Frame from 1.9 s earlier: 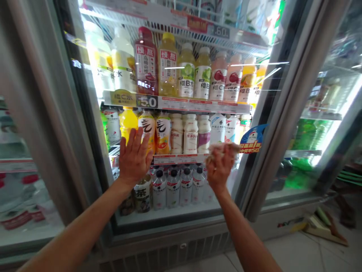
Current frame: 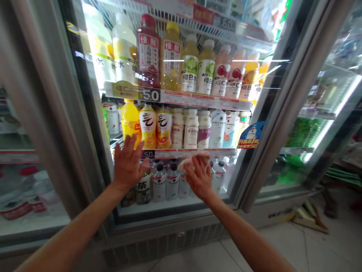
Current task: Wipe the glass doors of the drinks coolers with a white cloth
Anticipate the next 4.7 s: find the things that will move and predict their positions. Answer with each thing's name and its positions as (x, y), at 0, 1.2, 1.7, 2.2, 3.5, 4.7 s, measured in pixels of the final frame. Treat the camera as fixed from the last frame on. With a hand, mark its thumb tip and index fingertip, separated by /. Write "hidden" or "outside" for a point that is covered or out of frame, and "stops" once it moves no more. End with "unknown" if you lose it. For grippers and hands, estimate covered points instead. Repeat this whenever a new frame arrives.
white cloth: (193, 161) (233, 149) (239, 175) (212, 164) (269, 99) (186, 104)
left hand: (148, 161)/(145, 146) (165, 165)/(168, 153) (165, 166)/(169, 153) (158, 157)/(158, 143) unknown
right hand: (190, 174)/(186, 166) (223, 162)/(227, 151) (232, 175)/(240, 165) (208, 166)/(208, 156) (244, 110)/(253, 94) (181, 123)/(181, 103)

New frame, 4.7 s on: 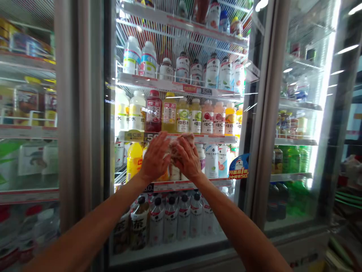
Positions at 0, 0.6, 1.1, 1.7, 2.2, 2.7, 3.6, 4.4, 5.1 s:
white cloth: (179, 147) (139, 124) (153, 153) (135, 158) (128, 144) (150, 160) (189, 153) (208, 141) (211, 196)
left hand: (167, 153)/(167, 136) (151, 144)/(146, 129) (153, 163)/(158, 153) (136, 170)/(138, 156) (140, 167)/(145, 155) (151, 176)/(160, 167) (186, 161)/(198, 153) (207, 154)/(219, 146) (211, 198)/(223, 195)
right hand: (176, 160)/(175, 145) (201, 154)/(204, 141) (203, 154)/(204, 142) (204, 154)/(204, 142) (204, 154)/(204, 142) (204, 154)/(204, 142) (213, 158)/(216, 144) (234, 162)/(237, 149) (241, 167)/(243, 154)

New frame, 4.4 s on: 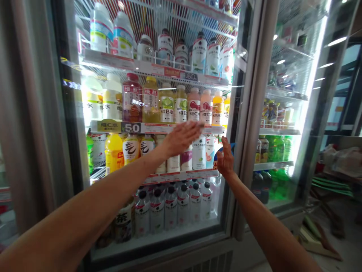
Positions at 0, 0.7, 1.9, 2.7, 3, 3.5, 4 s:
white cloth: (191, 131) (195, 187) (133, 172) (133, 177) (145, 188) (144, 163) (121, 137)
left hand: (190, 144)/(203, 136) (195, 189)/(208, 185) (127, 185)/(139, 177) (126, 188)/(139, 181) (135, 194)/(149, 190) (141, 178)/(154, 170) (120, 157)/(131, 145)
right hand: (219, 152)/(222, 139) (225, 157)/(228, 144) (187, 172)/(185, 160) unknown

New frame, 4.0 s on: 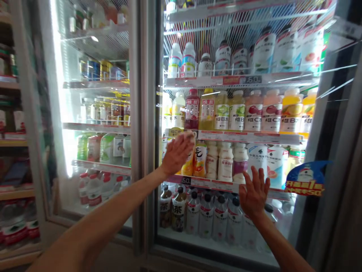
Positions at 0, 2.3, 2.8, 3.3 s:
white cloth: (186, 142) (162, 153) (159, 144) (160, 148)
framed glass cooler door: (93, 121) (93, 121) (93, 121) (92, 94)
right hand: (241, 184)/(244, 172) (166, 159)/(158, 147) (163, 149)/(156, 135) (165, 154)/(156, 145)

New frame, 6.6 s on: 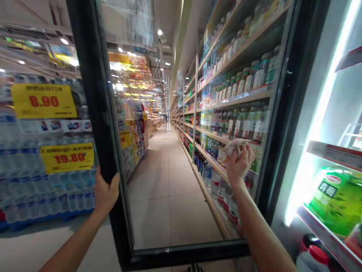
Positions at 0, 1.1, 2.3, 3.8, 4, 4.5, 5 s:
white cloth: (236, 149) (169, 182) (187, 182) (232, 164) (242, 164) (246, 156) (243, 149)
framed glass cooler door: (189, 125) (178, 137) stops
left hand: (120, 173)/(103, 164) (169, 186)/(172, 177) (157, 185)/(153, 171) stops
right hand: (232, 157)/(235, 149) (169, 197)/(162, 181) (189, 194)/(184, 181) (233, 160)/(236, 158) (238, 157)/(252, 152) (251, 152)/(256, 146) (236, 153)/(237, 143)

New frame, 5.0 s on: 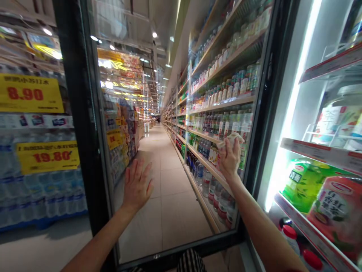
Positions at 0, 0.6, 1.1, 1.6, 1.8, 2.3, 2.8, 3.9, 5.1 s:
white cloth: (231, 144) (223, 153) (181, 156) (160, 156) (184, 124) (164, 150) (149, 138) (162, 171) hidden
left hand: (152, 178)/(151, 163) (153, 179)/(151, 163) (151, 179)/(150, 164) (128, 176)/(124, 161) (134, 170)/(133, 153) (168, 146)/(166, 130) (152, 140)/(156, 125) (159, 168)/(171, 159) unknown
right hand: (225, 147)/(226, 138) (216, 162)/(220, 150) (189, 164)/(182, 154) (167, 163)/(157, 154) (178, 138)/(179, 125) (190, 157)/(189, 146) unknown

